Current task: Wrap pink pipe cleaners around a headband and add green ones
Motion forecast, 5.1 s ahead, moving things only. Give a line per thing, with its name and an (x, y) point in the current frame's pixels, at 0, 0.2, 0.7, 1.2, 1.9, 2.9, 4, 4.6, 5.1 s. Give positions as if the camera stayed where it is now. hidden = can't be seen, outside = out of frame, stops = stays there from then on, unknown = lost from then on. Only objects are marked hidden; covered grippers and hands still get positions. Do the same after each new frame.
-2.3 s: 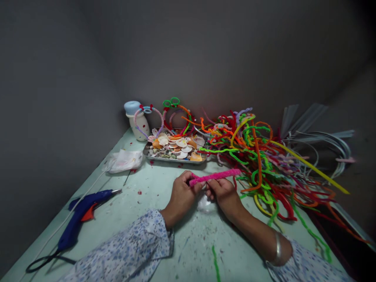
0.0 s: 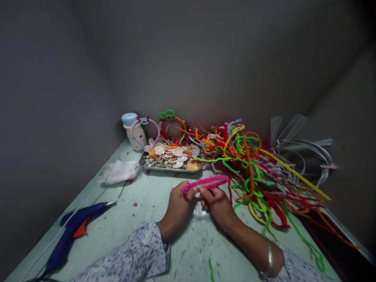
pink pipe-cleaner-wrapped headband: (205, 183) (204, 185) (203, 186) (205, 180) (208, 171) (205, 177) stops

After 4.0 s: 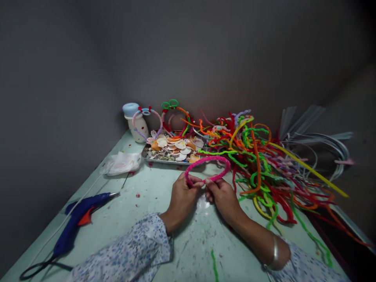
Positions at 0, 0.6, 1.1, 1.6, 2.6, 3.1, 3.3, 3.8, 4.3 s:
pink pipe-cleaner-wrapped headband: (207, 170) (208, 171) (209, 172) (209, 173) (211, 175) (210, 174) (211, 174) (211, 174) (215, 173)

